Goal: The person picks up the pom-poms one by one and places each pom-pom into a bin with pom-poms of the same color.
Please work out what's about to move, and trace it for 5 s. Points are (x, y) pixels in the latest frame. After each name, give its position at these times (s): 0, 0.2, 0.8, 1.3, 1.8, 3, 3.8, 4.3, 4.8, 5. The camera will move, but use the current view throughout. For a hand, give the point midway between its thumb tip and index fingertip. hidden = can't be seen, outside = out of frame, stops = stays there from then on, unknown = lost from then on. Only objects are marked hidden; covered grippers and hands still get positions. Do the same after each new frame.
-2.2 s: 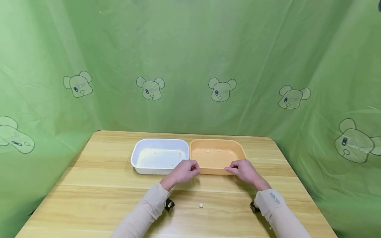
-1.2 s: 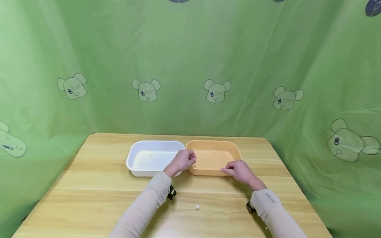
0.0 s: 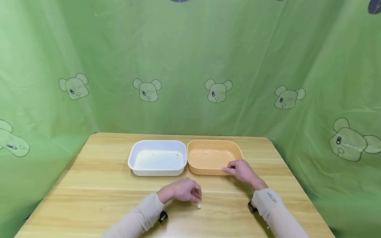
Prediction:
white pom-pom: (199, 206) (198, 206) (199, 206) (199, 205) (200, 204) (202, 202) (201, 202) (201, 201) (203, 200) (203, 197)
left hand: (208, 198) (208, 205) (208, 206) (209, 205) (208, 205) (210, 203) (210, 203) (211, 202) (212, 201) (212, 197)

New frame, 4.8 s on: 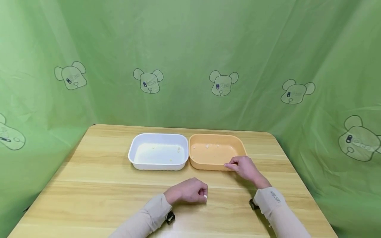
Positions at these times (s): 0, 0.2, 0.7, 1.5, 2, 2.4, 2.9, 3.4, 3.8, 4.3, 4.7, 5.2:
white pom-pom: (205, 196) (205, 193) (206, 185) (204, 172) (204, 169) (206, 166) (205, 165) (205, 165) (205, 164) (203, 159) (203, 156) (205, 153)
left hand: (214, 198) (214, 194) (216, 187) (214, 174) (214, 170) (216, 168) (216, 167) (215, 167) (215, 165) (214, 160) (214, 157) (215, 155)

